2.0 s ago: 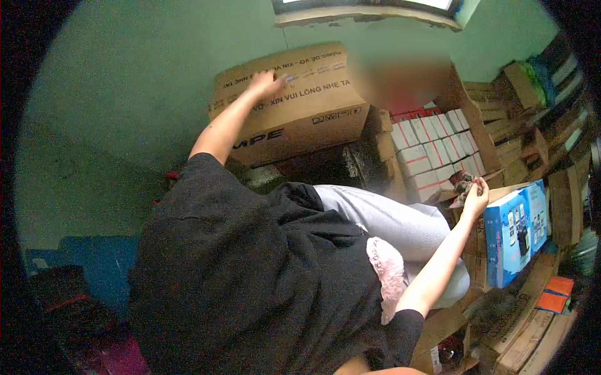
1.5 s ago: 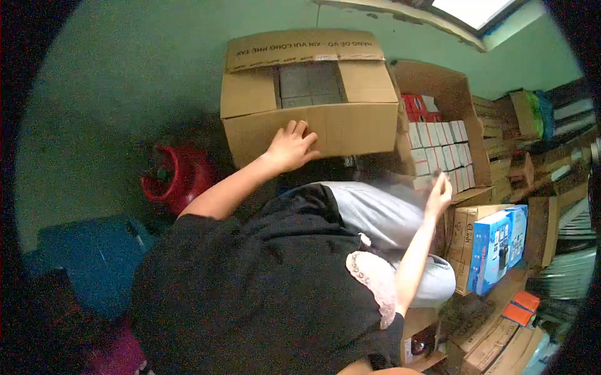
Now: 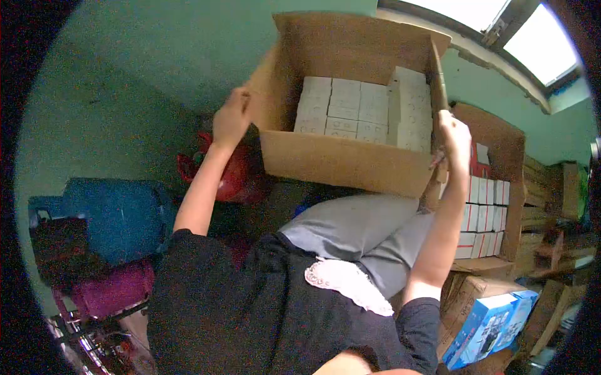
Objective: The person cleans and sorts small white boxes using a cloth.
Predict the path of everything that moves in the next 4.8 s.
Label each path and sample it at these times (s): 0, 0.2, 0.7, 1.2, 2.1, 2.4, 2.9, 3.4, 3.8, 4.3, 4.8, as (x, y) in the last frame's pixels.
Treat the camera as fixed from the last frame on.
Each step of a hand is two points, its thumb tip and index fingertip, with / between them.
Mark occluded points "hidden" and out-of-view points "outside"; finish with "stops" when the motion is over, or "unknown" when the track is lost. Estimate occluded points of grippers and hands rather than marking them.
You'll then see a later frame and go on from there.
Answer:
large brown MPE cardboard carton: (346, 108) (347, 119) (354, 133) (349, 131) (361, 129) (360, 139) (353, 150) (351, 141) stops
gray and red patterned cloth: (438, 159) (458, 165) (449, 187) (452, 187) hidden hidden hidden hidden hidden (451, 202) (445, 220)
left hand: (252, 101)/(245, 93) (225, 107)/(208, 98) (270, 115)/(263, 118) (271, 108)/(261, 101) (332, 58)/(333, 18) (339, 64)/(337, 50) (306, 82)/(295, 57) (271, 125)/(265, 132) (276, 121)/(266, 129) (316, 169)/(314, 139) (330, 132)/(320, 122)
right hand: (443, 111)/(442, 127) (476, 125)/(470, 124) (459, 162)/(450, 159) (456, 156)/(444, 159) (436, 177)/(437, 172) (435, 180)/(438, 174) (435, 170)/(434, 169) (439, 161)/(438, 162) (438, 160)/(438, 165) (458, 193)/(461, 193) (441, 214)/(447, 218)

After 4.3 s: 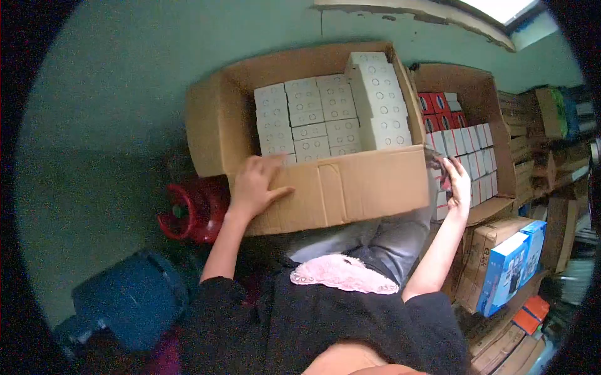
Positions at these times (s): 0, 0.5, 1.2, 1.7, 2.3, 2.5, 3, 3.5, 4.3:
gray and red patterned cloth: (439, 171) (438, 188) (448, 175) (457, 173) (392, 195) (401, 207) (422, 178) (424, 220) (508, 296)
white plastic junction box: (269, 90) (269, 90) (265, 90) (269, 92) (349, 172) (391, 181) (397, 177) (414, 253) (531, 340)
left hand: (291, 188)/(278, 157) (293, 138)/(279, 129) (278, 92)/(242, 91) (244, 99)/(245, 105) (309, 169)/(330, 159) (339, 182)/(377, 173) (359, 200)/(375, 178) (388, 208)/(401, 213) outside
right hand: (444, 161)/(447, 157) (433, 183)/(439, 184) (464, 177)/(468, 189) (482, 178)/(475, 183) (367, 227)/(376, 223) (354, 245)/(372, 235) (374, 227)/(380, 202) (423, 215)/(416, 191) (500, 294)/(538, 268)

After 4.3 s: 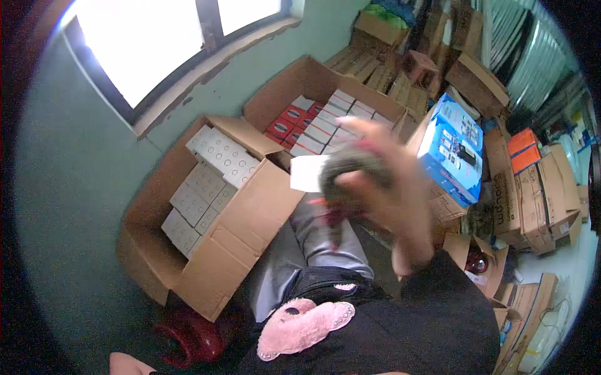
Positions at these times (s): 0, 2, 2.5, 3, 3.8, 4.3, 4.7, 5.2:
gray and red patterned cloth: (349, 178) (268, 207) (239, 259) (224, 228) (208, 245) (234, 253) (237, 240) (240, 226)
white plastic junction box: (308, 173) (225, 219) (217, 241) (224, 253) (219, 240) (215, 247) (233, 240) (179, 241)
left hand: outside/(218, 366) (211, 226)/(216, 206) (178, 251)/(203, 213) (196, 264)/(204, 220) (174, 264)/(193, 215) (172, 258)/(194, 215) (202, 246)/(217, 236) (151, 248)/(164, 239)
right hand: (330, 188)/(349, 122) (245, 207)/(229, 200) (236, 258)/(224, 252) (220, 236)/(221, 221) (227, 288)/(206, 249) (254, 282)/(237, 259) (254, 206)/(254, 213) (235, 201)/(244, 208)

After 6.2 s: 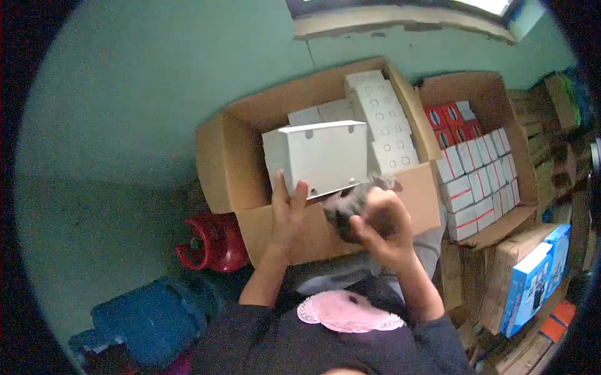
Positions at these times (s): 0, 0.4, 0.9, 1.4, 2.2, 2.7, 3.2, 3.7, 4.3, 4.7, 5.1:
gray and red patterned cloth: (355, 206) (318, 160) (386, 170) (398, 160) (415, 168) (427, 177) (422, 203) (400, 208) (402, 215) (401, 209) (321, 256)
white plastic junction box: (317, 159) (330, 202) (274, 124) (269, 122) (267, 127) (276, 126) stops
white plastic junction box: (278, 135) (278, 135) (278, 135) (278, 135) (278, 135) (276, 135) (275, 140) (273, 139) (271, 138) (251, 158) (352, 192)
left hand: (301, 179)/(298, 166) (306, 204)/(319, 203) (259, 131)/(257, 132) (256, 121)/(249, 121) (260, 129)/(256, 135) (277, 130)/(264, 138) (282, 135)/(249, 135) (282, 138)/(251, 134) (278, 134)/(251, 127) (248, 135)/(245, 135) (276, 225)/(306, 213)
right hand: (350, 223)/(364, 211) (347, 171)/(360, 134) (408, 152)/(392, 147) (421, 171)/(425, 164) (424, 187)/(435, 162) (451, 174)/(445, 169) (447, 175)/(435, 171) (437, 185)/(422, 178) (437, 191)/(422, 183) (444, 198)/(423, 184) (321, 273)/(328, 222)

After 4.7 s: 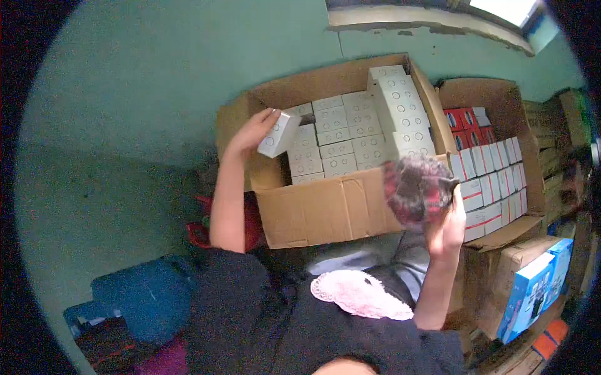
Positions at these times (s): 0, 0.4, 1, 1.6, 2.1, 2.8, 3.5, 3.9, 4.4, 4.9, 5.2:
gray and red patterned cloth: (418, 190) (349, 214) (378, 226) (439, 198) (355, 206) (379, 147) (372, 195) (390, 184) (408, 172) (381, 164) (379, 163)
white plastic junction box: (279, 134) (387, 180) (390, 194) (398, 266) (321, 246) (350, 212) (327, 173) (357, 201) (259, 163) (293, 116) (295, 115)
left hand: (280, 111)/(275, 113) (305, 189)/(335, 179) (326, 211)/(347, 196) (363, 296)/(359, 269) (277, 244)/(298, 209) (326, 233)/(332, 224) (310, 180)/(327, 166) (320, 189)/(344, 180) (271, 162)/(256, 132) (289, 126)/(290, 108) (289, 129)/(290, 107)
right hand: (458, 183)/(440, 168) (348, 231)/(359, 182) (377, 241)/(410, 201) (431, 188)/(420, 162) (368, 216)/(354, 196) (402, 151)/(380, 133) (355, 189)/(348, 177) (362, 196)/(364, 173) (417, 169)/(403, 160) (397, 161)/(386, 155) (395, 161)/(384, 153)

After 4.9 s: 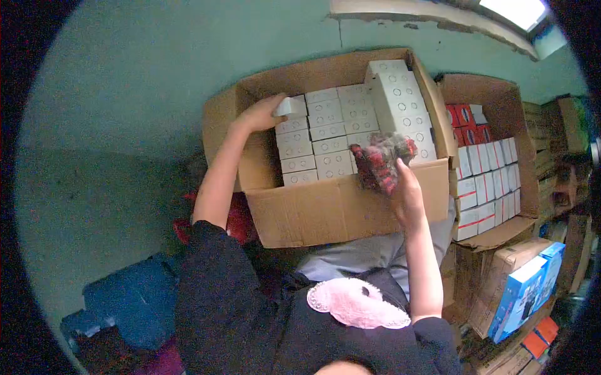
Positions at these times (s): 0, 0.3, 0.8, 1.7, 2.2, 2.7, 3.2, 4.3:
gray and red patterned cloth: (381, 161) (379, 160) (378, 161) (378, 162) (378, 161) (379, 160) (379, 160) (382, 207)
white plastic junction box: (292, 125) (292, 125) (292, 125) (292, 125) (291, 124) (290, 125) (290, 123) (390, 229)
left hand: (285, 118)/(286, 98) (284, 121)/(285, 97) (280, 121)/(284, 95) (295, 118)/(281, 103) (297, 123)/(287, 118) (295, 126)/(275, 119) (293, 122)/(260, 111) (303, 211)/(344, 180)
right hand: (399, 159)/(386, 152) (397, 159)/(385, 149) (397, 160)/(386, 148) (398, 163)/(383, 154) (397, 161)/(386, 150) (398, 161)/(387, 150) (398, 161)/(387, 151) (358, 242)/(389, 207)

